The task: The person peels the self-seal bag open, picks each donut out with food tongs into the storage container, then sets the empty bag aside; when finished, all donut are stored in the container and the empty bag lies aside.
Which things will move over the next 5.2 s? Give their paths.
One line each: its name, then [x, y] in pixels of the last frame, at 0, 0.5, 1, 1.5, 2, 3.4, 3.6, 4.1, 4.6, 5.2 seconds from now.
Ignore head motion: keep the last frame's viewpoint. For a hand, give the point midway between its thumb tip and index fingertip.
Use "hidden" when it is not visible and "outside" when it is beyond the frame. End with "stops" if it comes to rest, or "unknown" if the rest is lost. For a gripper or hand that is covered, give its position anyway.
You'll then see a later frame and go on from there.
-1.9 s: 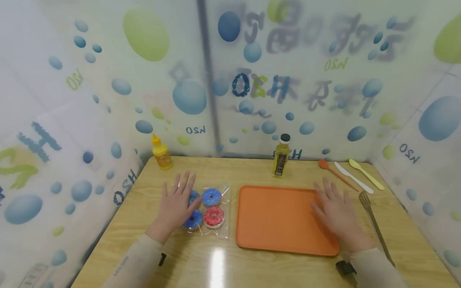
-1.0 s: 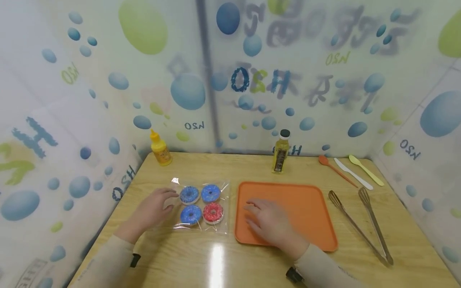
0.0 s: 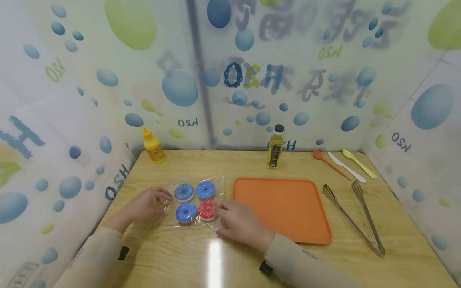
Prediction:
right hand: [212, 226] [211, 227] [213, 228] [211, 229] [211, 228] [219, 222] [223, 221] [222, 212] [210, 215] [214, 215]

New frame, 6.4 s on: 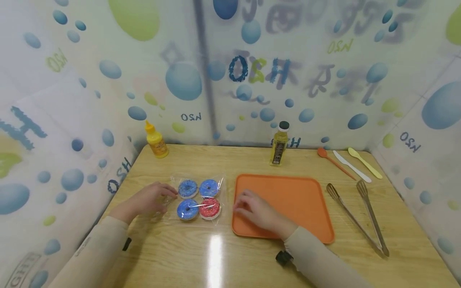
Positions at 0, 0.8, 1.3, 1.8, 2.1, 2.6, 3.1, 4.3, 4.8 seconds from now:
right hand: [231, 210] [229, 203] [216, 200] [217, 203] [219, 201] [229, 199] [234, 204] [222, 193] [226, 191]

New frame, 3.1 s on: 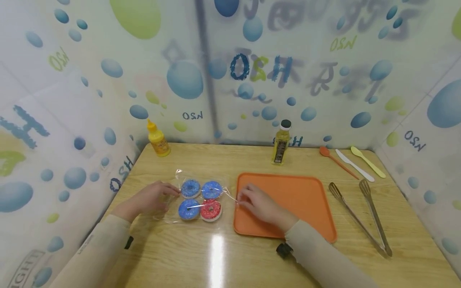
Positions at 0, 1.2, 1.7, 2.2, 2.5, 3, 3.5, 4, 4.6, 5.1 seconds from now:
left hand: [170, 202] [171, 202] [171, 201] [170, 201] [170, 201] [172, 201] [174, 200] [178, 192] [208, 193] [211, 193]
right hand: [235, 203] [224, 192] [227, 190] [233, 192] [234, 193] [239, 195] [238, 193] [235, 202] stops

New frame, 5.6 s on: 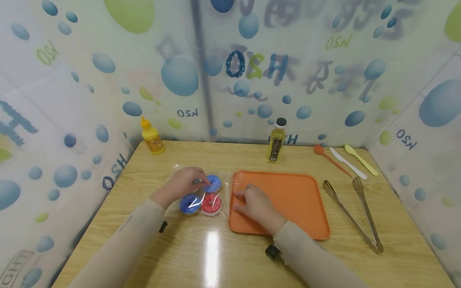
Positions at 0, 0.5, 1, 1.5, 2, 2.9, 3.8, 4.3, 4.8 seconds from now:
right hand: [230, 201] [228, 198] [222, 195] [222, 192] [224, 192] [274, 196] [351, 203] [360, 213] [359, 213]

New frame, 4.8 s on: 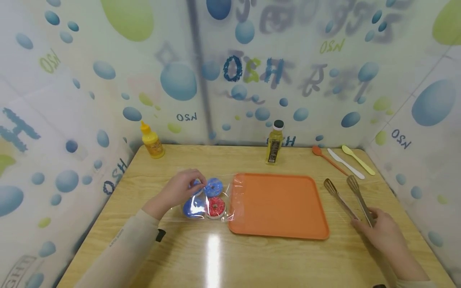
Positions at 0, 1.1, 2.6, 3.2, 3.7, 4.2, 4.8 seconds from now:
metal food tongs: [357, 212] [293, 207] [250, 194] [245, 194] [263, 199] [290, 204] [329, 201]
blue sprinkled donut: [213, 187] [213, 187] [213, 187] [212, 190] [225, 189] [253, 189] [293, 182]
right hand: [358, 212] [293, 211] [247, 196] [246, 198] [262, 201] [291, 208] [332, 207]

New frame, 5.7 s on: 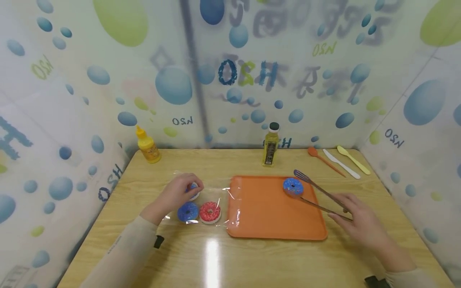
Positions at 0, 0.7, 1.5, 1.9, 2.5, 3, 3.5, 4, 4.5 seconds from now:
metal food tongs: [323, 200] [277, 208] [254, 207] [248, 208] [245, 208] [254, 207] [276, 203] [293, 196] [295, 197]
red sprinkled donut: [210, 212] [210, 212] [210, 212] [210, 212] [212, 210] [221, 205] [240, 197] [260, 187] [262, 186]
right hand: [325, 206] [282, 212] [259, 209] [251, 208] [249, 209] [258, 209] [279, 207] [297, 201] [298, 201]

